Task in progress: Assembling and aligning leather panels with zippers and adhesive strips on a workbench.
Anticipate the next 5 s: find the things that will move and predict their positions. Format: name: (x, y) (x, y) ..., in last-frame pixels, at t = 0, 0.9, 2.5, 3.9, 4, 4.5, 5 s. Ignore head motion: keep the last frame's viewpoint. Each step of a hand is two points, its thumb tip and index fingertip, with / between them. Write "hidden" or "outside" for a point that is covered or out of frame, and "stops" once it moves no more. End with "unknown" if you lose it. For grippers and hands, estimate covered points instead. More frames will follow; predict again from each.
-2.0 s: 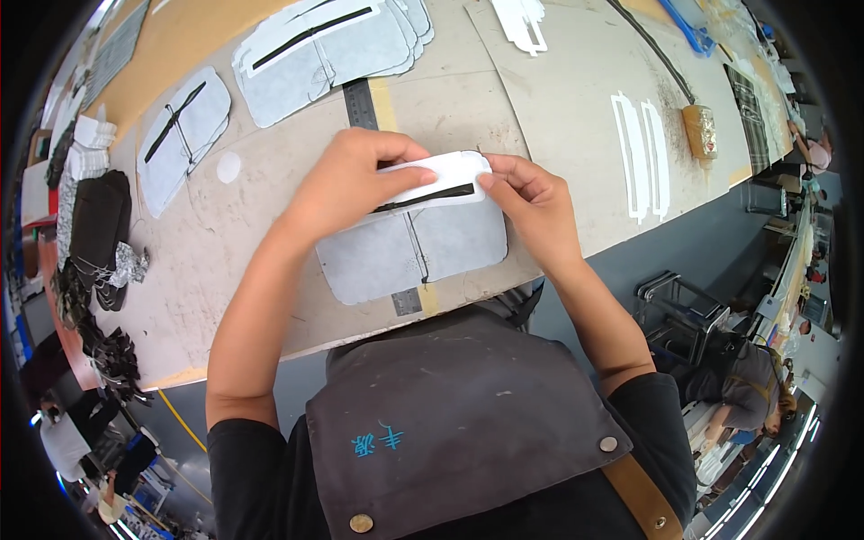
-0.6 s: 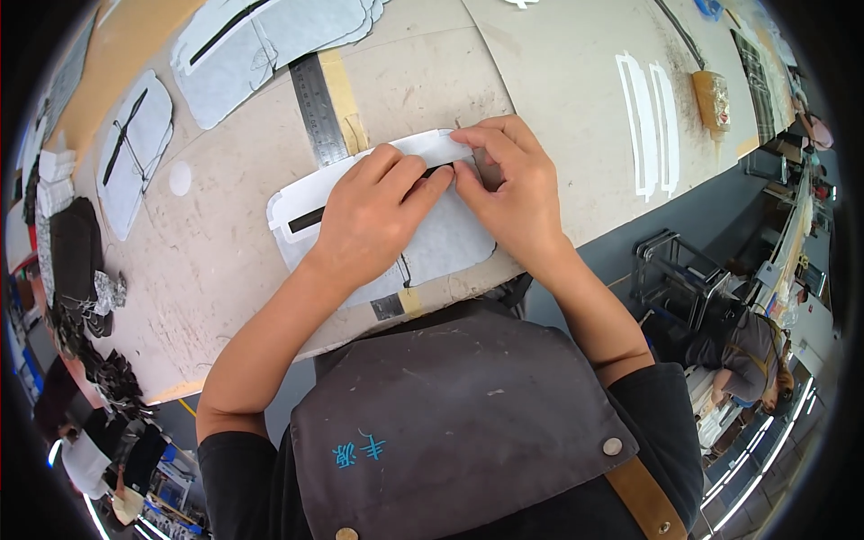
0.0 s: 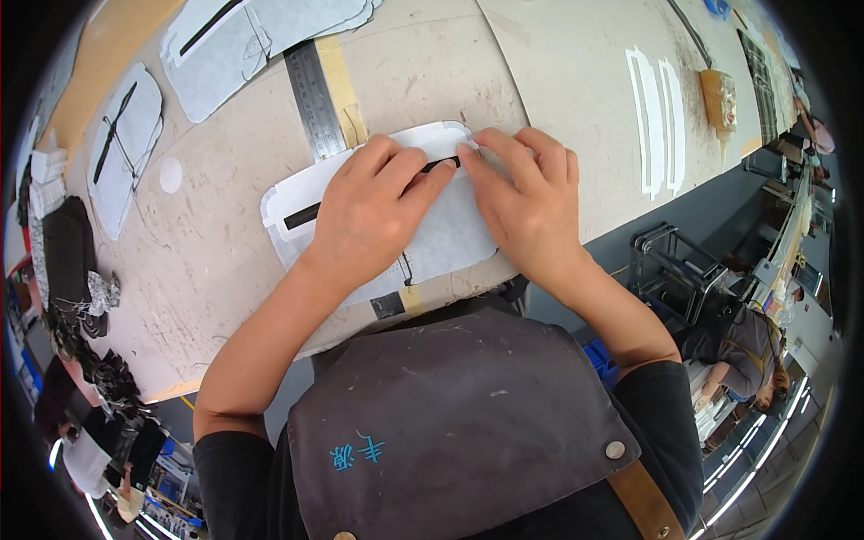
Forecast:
grey zipper panel with white strip: (381, 216) (388, 217) outside outside stops
grey zipper panel: (124, 146) (124, 146) (117, 154) (376, 187) (376, 188) (373, 207) (368, 200)
left hand: (420, 194)/(440, 168) (269, 261)/(286, 233) (191, 96)/(178, 95) (299, 175)/(277, 129) (296, 180)/(275, 132) (292, 184)/(291, 165) (349, 207)/(330, 153)
right hand: (480, 176)/(471, 154) (507, 193)/(490, 150) outside (395, 163)/(377, 110) (387, 187)/(371, 128) (390, 217)/(370, 150) unknown

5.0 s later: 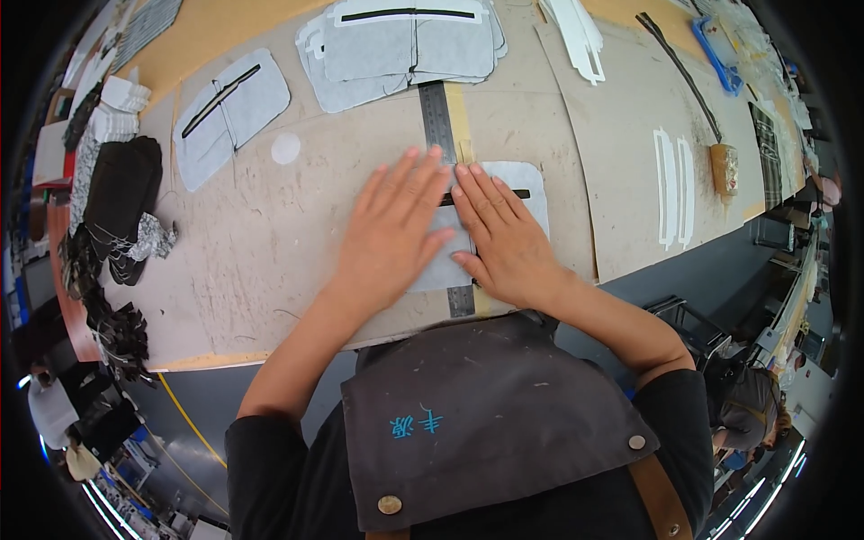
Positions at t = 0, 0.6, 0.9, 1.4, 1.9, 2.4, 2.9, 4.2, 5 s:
white slotted adhesive strip: (666, 186) (666, 186) (666, 186) (666, 186) (666, 186) (666, 186) (671, 178) (516, 171) (462, 185)
left hand: (433, 225)/(430, 176) (451, 233)/(429, 154) (485, 249)/(475, 174) (444, 279)/(436, 181) (617, 229)/(640, 205) (633, 253)/(644, 233) (639, 245)/(644, 230) (396, 177)/(390, 185) (373, 188)/(366, 187)

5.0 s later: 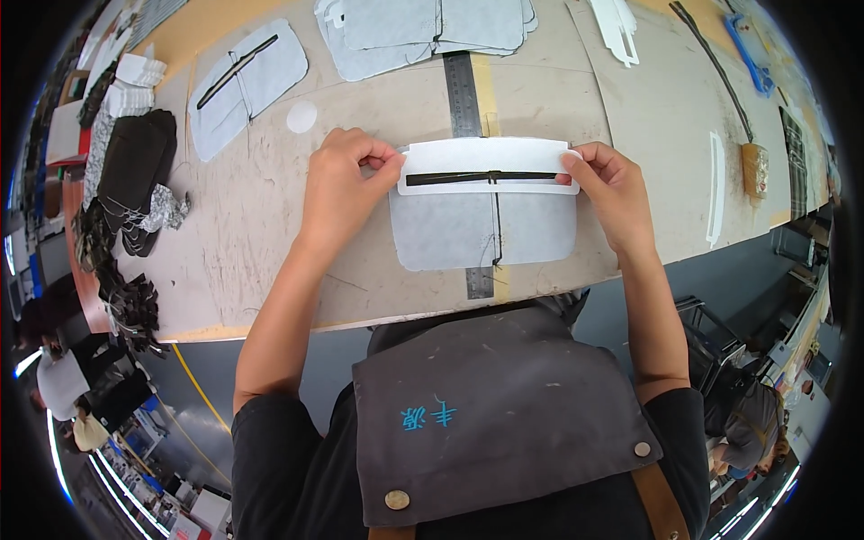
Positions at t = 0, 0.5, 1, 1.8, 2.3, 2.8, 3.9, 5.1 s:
left hand: (395, 162)/(388, 160) (395, 166)/(390, 163) (396, 168)/(391, 167) (386, 168)/(385, 165) (386, 169)/(385, 166) (387, 170)/(384, 166) (385, 199)/(394, 183) (496, 199)/(498, 188)
right hand: (561, 159)/(561, 166) (560, 156)/(563, 164) (559, 155)/(563, 163) (558, 158)/(568, 164) (557, 160)/(568, 164) (561, 164)/(571, 157) (587, 209)/(573, 176) (539, 198)/(540, 185)

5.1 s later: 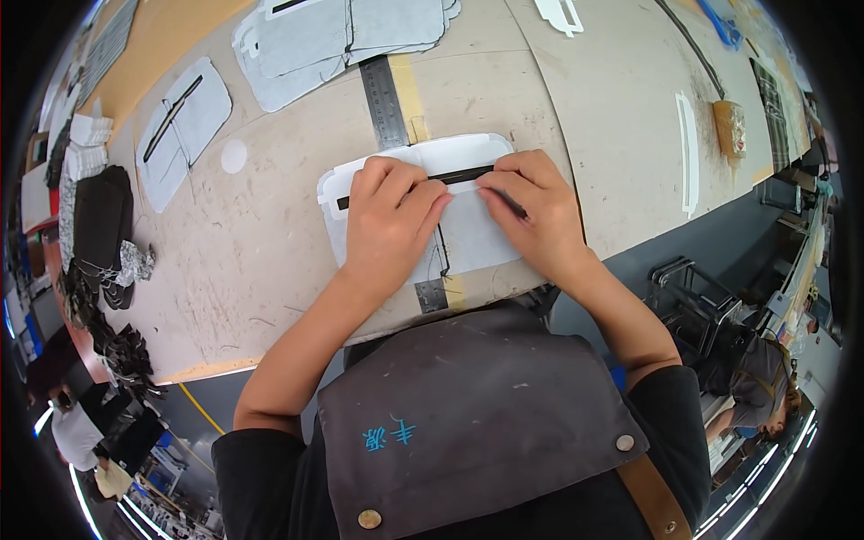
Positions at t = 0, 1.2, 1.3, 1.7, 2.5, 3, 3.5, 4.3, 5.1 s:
left hand: (439, 200)/(438, 190) (362, 219)/(358, 212) (363, 219)/(358, 213) (361, 220)/(357, 213) (381, 268)/(378, 222) (358, 265)/(355, 223) (324, 232)/(328, 212) (418, 178)/(414, 160) (422, 143)/(402, 146)
right hand: (486, 192)/(483, 179) (455, 209)/(441, 192) (459, 210)/(443, 192) (461, 222)/(445, 198) (477, 245)/(454, 203) (503, 239)/(503, 177) (516, 234)/(519, 166) (444, 186)/(433, 149) (490, 197)/(479, 176)

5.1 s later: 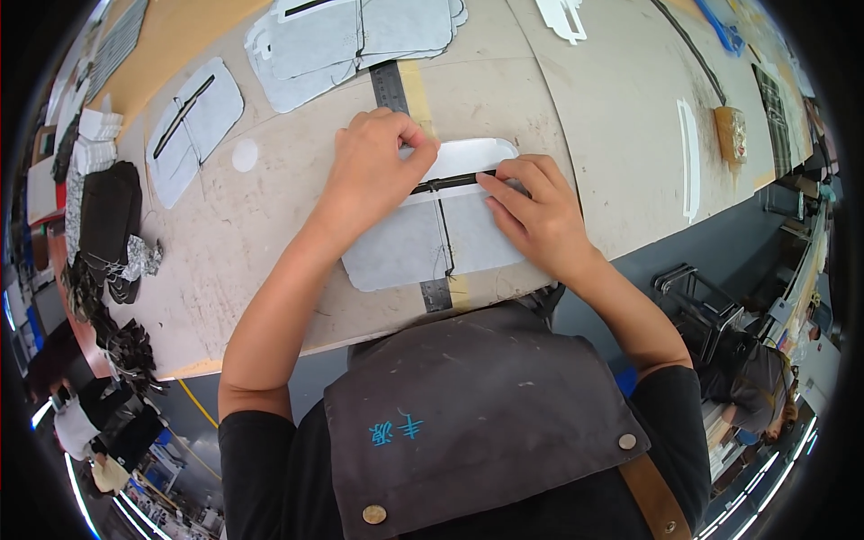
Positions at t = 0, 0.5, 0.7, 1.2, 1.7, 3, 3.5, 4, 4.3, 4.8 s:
left hand: (430, 147)/(410, 151) (425, 143)/(405, 149) (424, 142)/(404, 148) (422, 149)/(411, 147) (424, 154)/(415, 153) (383, 171)/(377, 150) (433, 243)/(420, 163) (438, 241)/(427, 171) (442, 247)/(432, 177) (382, 261)/(355, 192)
right hand: (495, 202)/(485, 180) (492, 204)/(483, 181) (493, 204)/(476, 176) (461, 210)/(439, 186) (460, 210)/(433, 189) (454, 209)/(422, 184) (453, 211)/(437, 165) (450, 215)/(447, 152) (451, 217)/(444, 153) (500, 215)/(496, 151)

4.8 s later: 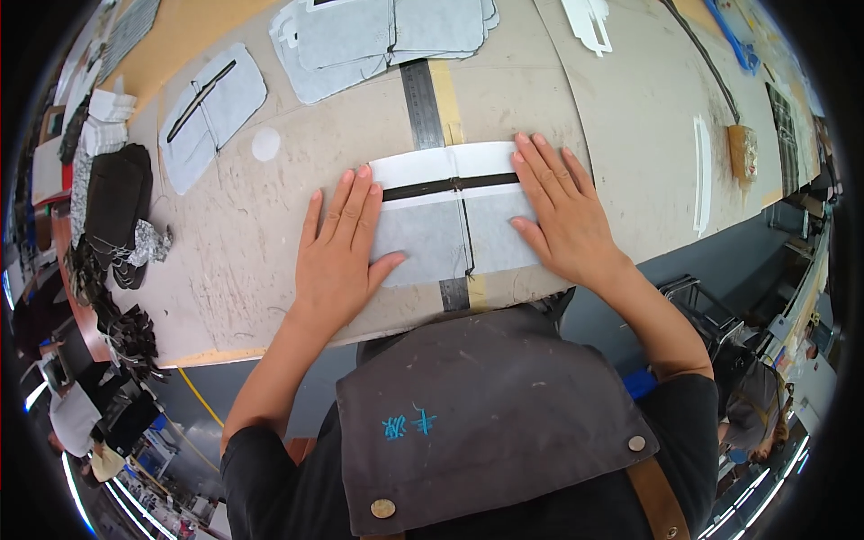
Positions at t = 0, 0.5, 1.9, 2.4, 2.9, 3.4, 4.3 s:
grey zipper panel: (452, 213) (452, 213) (460, 223) (459, 222) (466, 211) (481, 187) (459, 194)
white slotted adhesive strip: (447, 166) (447, 166) (462, 182) (460, 182) (465, 168) (477, 149) (459, 157)
left hand: (397, 257)/(375, 187) (461, 175)/(466, 113) (471, 175)/(471, 160) (468, 174)/(470, 159) (453, 174)/(453, 163) (379, 162)/(385, 159) (350, 181)/(348, 158)
right hand: (516, 218)/(517, 155) (537, 185)/(547, 126) (535, 195)/(526, 157) (537, 191)/(524, 159) (535, 168)/(521, 154) (567, 145)/(548, 138) (551, 161)/(539, 143)

